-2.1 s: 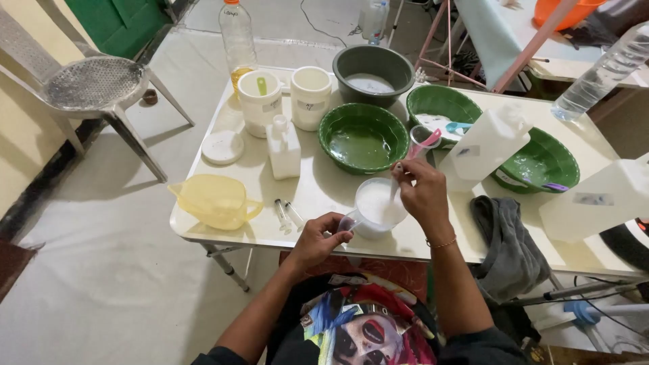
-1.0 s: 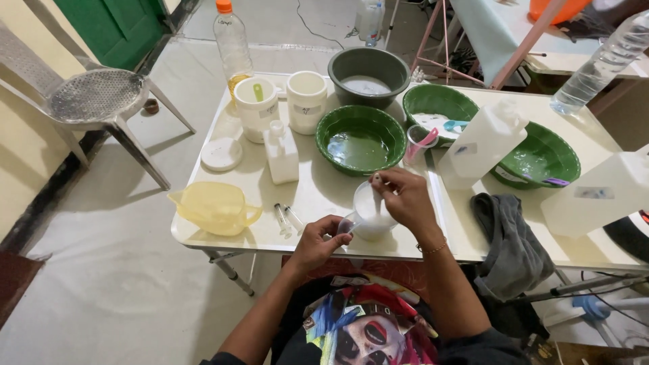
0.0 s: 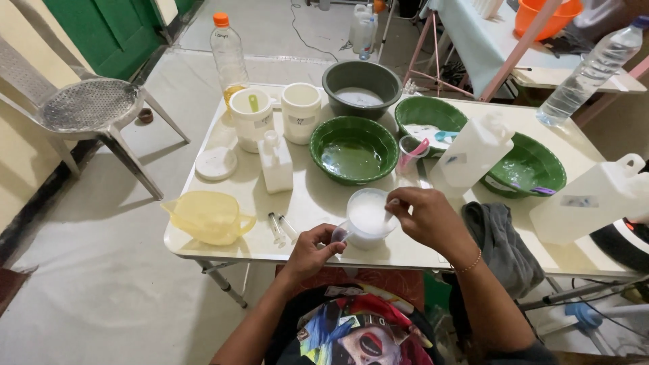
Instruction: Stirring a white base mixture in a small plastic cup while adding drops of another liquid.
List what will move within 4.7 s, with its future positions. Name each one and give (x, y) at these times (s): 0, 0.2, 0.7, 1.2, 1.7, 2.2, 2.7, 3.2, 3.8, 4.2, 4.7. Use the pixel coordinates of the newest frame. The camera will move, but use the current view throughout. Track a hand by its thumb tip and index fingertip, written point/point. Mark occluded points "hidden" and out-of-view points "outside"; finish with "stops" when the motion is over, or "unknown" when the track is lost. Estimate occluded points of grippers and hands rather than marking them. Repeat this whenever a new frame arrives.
translucent plastic stirring spoon: (389, 213) (367, 206) (368, 198) (383, 198) (371, 203) (383, 196) (385, 206) (370, 204) (388, 206) (389, 207) (371, 202)
right hand: (391, 204)/(386, 205) (371, 194)/(365, 192) (372, 186)/(370, 185) (386, 186)/(383, 188) (373, 192)/(370, 192) (388, 183)/(384, 182) (386, 194)/(383, 193) (371, 192)/(371, 191) (392, 187)/(389, 188) (389, 191)/(388, 192) (373, 191)/(372, 188)

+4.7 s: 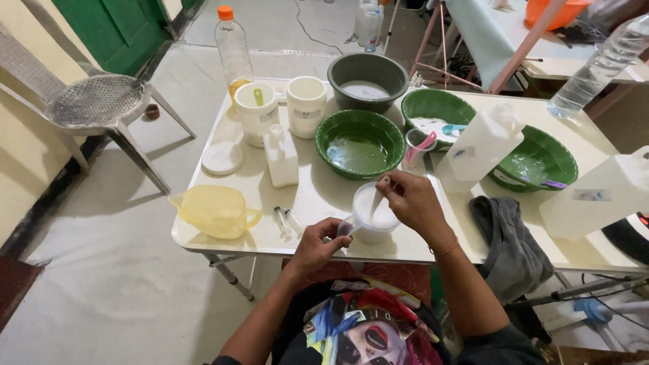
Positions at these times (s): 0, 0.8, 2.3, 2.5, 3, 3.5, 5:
translucent plastic stirring spoon: (378, 197) (392, 189) (393, 192) (382, 201) (383, 194) (394, 194) (385, 190)
left hand: (352, 240)/(351, 230) (354, 241)/(352, 230) (309, 217)/(316, 224) (327, 204)/(329, 209) (317, 192)/(321, 195) (326, 191)/(331, 190) (433, 262)/(426, 260)
right hand: (380, 185)/(380, 182) (399, 175)/(394, 174) (396, 181)/(400, 186) (381, 192)/(383, 194) (389, 182)/(387, 180) (396, 182)/(394, 180) (387, 178)/(390, 181)

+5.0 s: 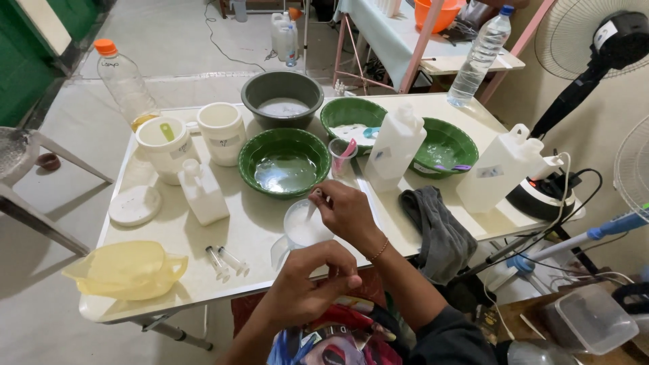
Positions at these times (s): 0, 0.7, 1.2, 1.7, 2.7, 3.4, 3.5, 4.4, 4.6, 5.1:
left hand: (359, 277)/(352, 276) (339, 243)/(339, 239) (344, 208)/(335, 161) (312, 106)/(286, 60) (315, 80)/(278, 44) (325, 87)/(282, 45) (331, 88)/(289, 44) (285, 255)/(277, 247) (283, 255)/(288, 254) (282, 258)/(287, 254)
right hand: (313, 195)/(316, 197) (306, 204)/(314, 209) (315, 205)/(325, 219) (320, 199)/(319, 198) (309, 207)/(312, 210) (314, 207)/(316, 210) (307, 204)/(309, 205) (319, 192)/(317, 194) (309, 199)/(309, 198) (316, 194)/(316, 194)

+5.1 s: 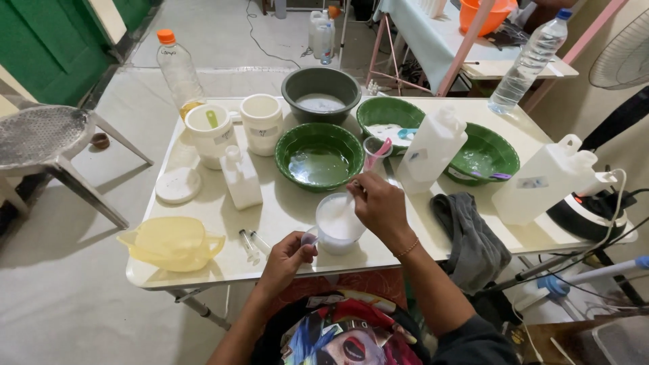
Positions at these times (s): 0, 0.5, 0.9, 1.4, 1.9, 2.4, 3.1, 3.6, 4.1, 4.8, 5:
translucent plastic stirring spoon: (350, 200) (355, 207) (356, 209) (343, 210) (343, 198) (355, 213) (352, 213) (343, 202) (357, 206) (359, 208) (348, 198)
right hand: (351, 187)/(350, 187) (356, 194)/(354, 196) (355, 196)/(358, 199) (343, 197)/(344, 201) (345, 189)/(343, 187) (355, 200)/(353, 201) (351, 200)/(351, 200) (346, 190)/(346, 188) (350, 194)/(361, 202) (355, 195)/(361, 200) (351, 183)/(352, 182)

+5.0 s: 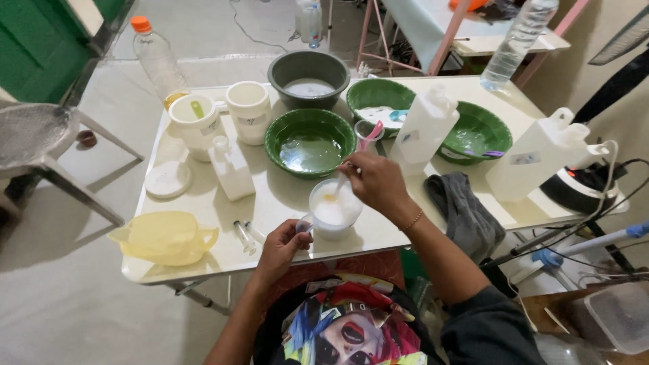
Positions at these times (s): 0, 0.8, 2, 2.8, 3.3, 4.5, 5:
translucent plastic stirring spoon: (340, 184) (349, 183) (338, 195) (339, 198) (351, 186) (338, 185) (338, 200)
right hand: (342, 168)/(343, 168) (350, 169)/(351, 168) (335, 184)/(334, 180) (334, 188)/(331, 184) (349, 173)/(351, 170) (337, 172)/(337, 170) (336, 193)/(333, 190)

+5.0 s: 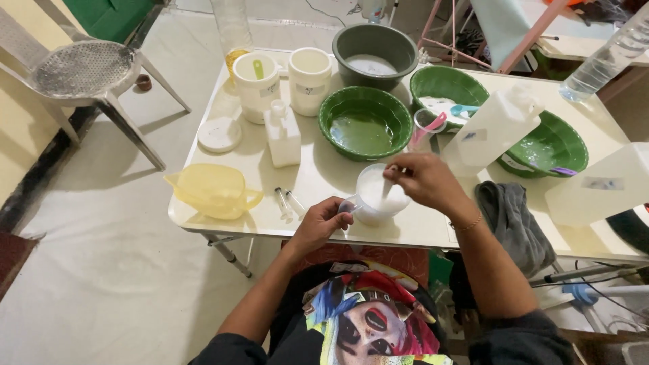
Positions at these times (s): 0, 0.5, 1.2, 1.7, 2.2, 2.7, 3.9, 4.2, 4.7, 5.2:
translucent plastic stirring spoon: (387, 185) (398, 172) (399, 170) (377, 184) (396, 176) (378, 172) (396, 173) (396, 177) (379, 173) (394, 179)
right hand: (387, 177)/(385, 174) (399, 156)/(399, 156) (400, 154)/(400, 153) (375, 174)/(372, 170) (396, 162)/(395, 159) (379, 162)/(377, 162) (395, 161)/(394, 158) (394, 163)/(393, 160) (379, 164)/(376, 163) (395, 165)/(392, 162)

